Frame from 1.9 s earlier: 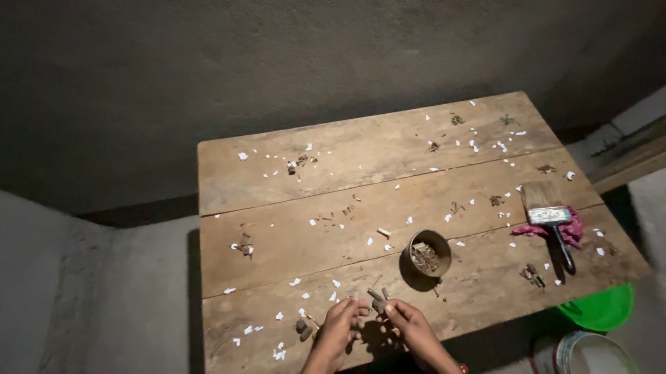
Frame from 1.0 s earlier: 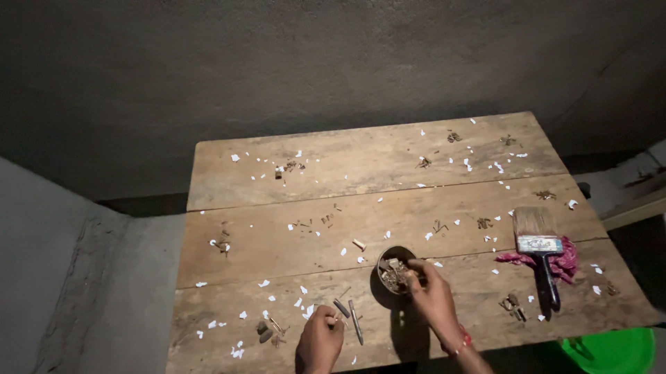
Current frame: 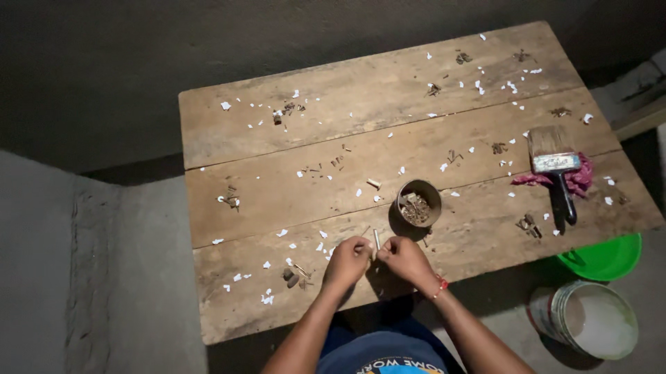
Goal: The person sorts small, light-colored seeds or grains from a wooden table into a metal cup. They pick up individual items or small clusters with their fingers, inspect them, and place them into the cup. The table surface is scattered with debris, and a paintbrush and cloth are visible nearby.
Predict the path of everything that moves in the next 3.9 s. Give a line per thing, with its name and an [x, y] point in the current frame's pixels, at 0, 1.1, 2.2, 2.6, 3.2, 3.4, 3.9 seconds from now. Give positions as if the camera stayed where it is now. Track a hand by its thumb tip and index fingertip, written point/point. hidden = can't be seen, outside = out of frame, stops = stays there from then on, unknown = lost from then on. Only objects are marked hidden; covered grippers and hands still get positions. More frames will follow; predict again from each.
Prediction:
long thin stick: [377, 241] [422, 212] stops
short dark stick: [360, 248] [360, 248] [357, 240] [354, 234] [412, 206] hidden hidden
left hand: [372, 244]/[369, 241] [361, 268]/[356, 265] [343, 250]/[339, 246] [350, 234]/[351, 229] [338, 248]/[335, 243] [327, 247]/[330, 243] [310, 251]/[330, 243]
right hand: [378, 253]/[388, 257] [424, 209]/[428, 206] [360, 246]/[360, 243] [361, 242]/[354, 238] [409, 210]/[410, 199] [374, 233]/[370, 222] [372, 233]/[377, 229]

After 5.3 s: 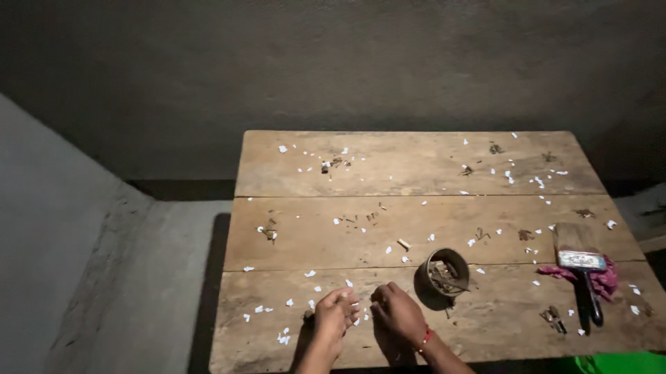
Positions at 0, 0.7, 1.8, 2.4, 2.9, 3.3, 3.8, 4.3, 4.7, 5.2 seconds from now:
bunch of thin twig bits: [387, 318] [387, 318] [387, 318] [387, 318] [367, 318] [349, 318] [363, 314] [362, 320] stops
left hand: [347, 296]/[351, 291] [378, 282]/[392, 283] [363, 304]/[361, 304] [386, 316]/[386, 310] [366, 308]/[372, 305] [346, 303]/[353, 301] [361, 296]/[372, 298] [365, 299]/[373, 302] stops
right hand: [375, 307]/[376, 297] [395, 295]/[400, 290] [480, 273]/[476, 266] [401, 317]/[402, 310] [389, 320]/[387, 313] [388, 319]/[386, 307] [383, 312]/[386, 308] [391, 318]/[392, 313] [393, 315]/[395, 313] [414, 307]/[412, 309]

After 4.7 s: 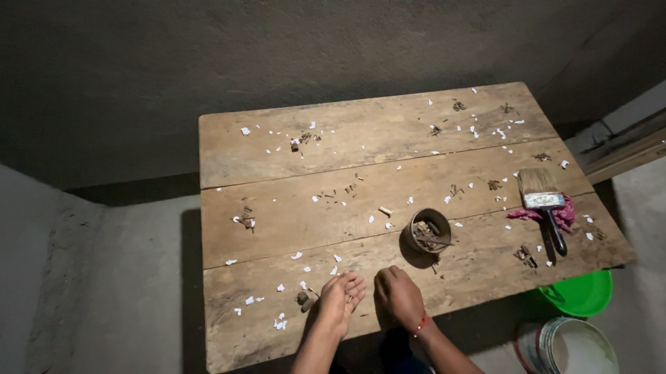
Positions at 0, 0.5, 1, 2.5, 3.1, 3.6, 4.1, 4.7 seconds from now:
bunch of thin twig bits: [350, 294] [353, 293] [359, 285] [442, 237] [442, 224] hidden hidden hidden
left hand: [348, 273]/[355, 275] [352, 272]/[358, 274] [351, 272]/[362, 265] [414, 225]/[434, 230] [353, 267]/[361, 271] [367, 281]/[365, 284] [374, 267]/[375, 270] [397, 251]/[396, 256]
right hand: [378, 282]/[380, 280] [395, 270]/[394, 272] [385, 278]/[386, 270] [419, 240]/[413, 239] [429, 217]/[425, 218] [404, 276]/[403, 272] [398, 261]/[398, 263] [455, 227]/[452, 224]

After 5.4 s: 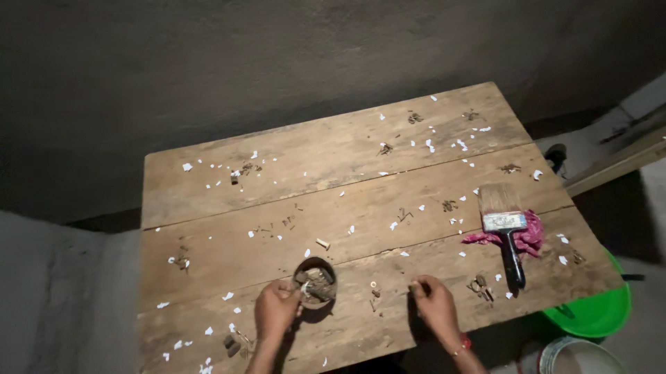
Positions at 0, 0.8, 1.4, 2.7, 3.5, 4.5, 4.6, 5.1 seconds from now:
metal cup: [314, 283] [302, 290] stops
wood scraps with a round piece: [375, 292] [375, 292] [375, 292] [375, 292] [345, 294] [341, 298] stops
left hand: [298, 290]/[294, 292] [356, 307]/[358, 305] [330, 275]/[369, 277] [320, 273]/[349, 275] [319, 259]/[356, 253] [306, 263]/[353, 258] [306, 265]/[353, 261] [313, 268]/[351, 265]
right hand: [414, 284]/[416, 280] [390, 291]/[391, 291] [408, 294]/[408, 286] [384, 287]/[383, 279] [379, 276]/[383, 274] [380, 297]/[380, 291] [382, 295]/[385, 291] [366, 294]/[368, 289]

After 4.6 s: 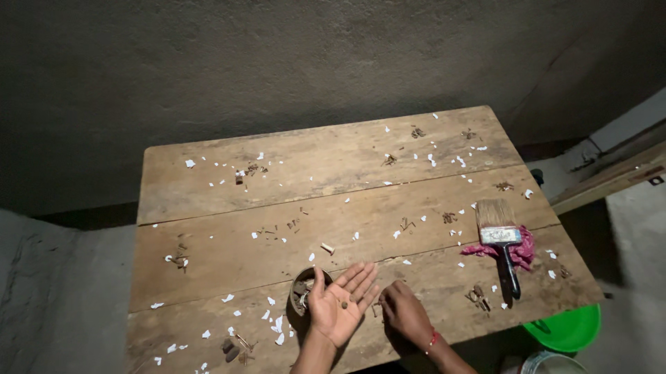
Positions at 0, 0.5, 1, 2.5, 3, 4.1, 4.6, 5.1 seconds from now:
wood scraps with a round piece: [343, 304] [344, 308] [341, 308] [347, 293] [361, 286] [407, 269] [408, 261] [364, 270]
left hand: [315, 267]/[362, 266] [321, 271]/[360, 270] [330, 276]/[358, 273] [340, 270]/[360, 268] [353, 266]/[374, 268] [378, 246]/[426, 239] [357, 270]/[406, 234] [291, 267]/[325, 250]
right hand: [383, 302]/[386, 299] [375, 299]/[377, 294] [394, 295]/[393, 290] [369, 290]/[369, 289] [385, 320]/[392, 316] [440, 259]/[420, 247] [438, 245]/[411, 226] [376, 251]/[352, 252]

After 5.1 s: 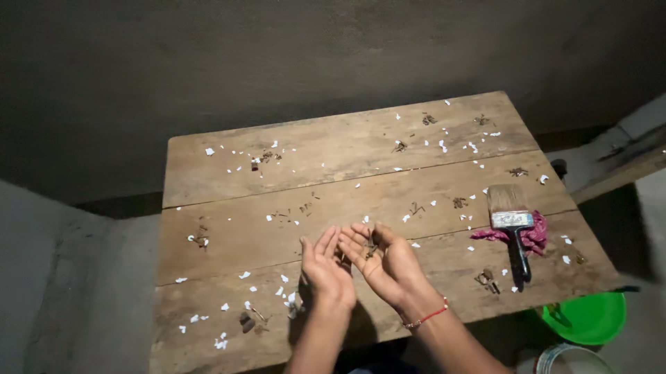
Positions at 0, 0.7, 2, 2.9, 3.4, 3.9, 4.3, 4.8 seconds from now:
wood scraps with a round piece: [370, 246] [328, 266] hidden hidden hidden hidden hidden hidden
cluster of brown wood splinters: [487, 280] [487, 280] [487, 280] [478, 274] [440, 264] [431, 267] [423, 268] [427, 279]
left hand: [301, 241]/[333, 228] [285, 254]/[311, 255] [459, 269]/[461, 281] [447, 250]/[457, 257] [436, 255]/[448, 253] [433, 253]/[443, 251] [426, 261]/[431, 252] [414, 256]/[436, 262]
right hand: [380, 225]/[357, 226] [355, 246]/[344, 252] [494, 275]/[495, 269] [480, 269]/[473, 271] [483, 271]/[480, 261] [479, 269]/[477, 262] [479, 268]/[479, 264] [449, 272]/[451, 266]

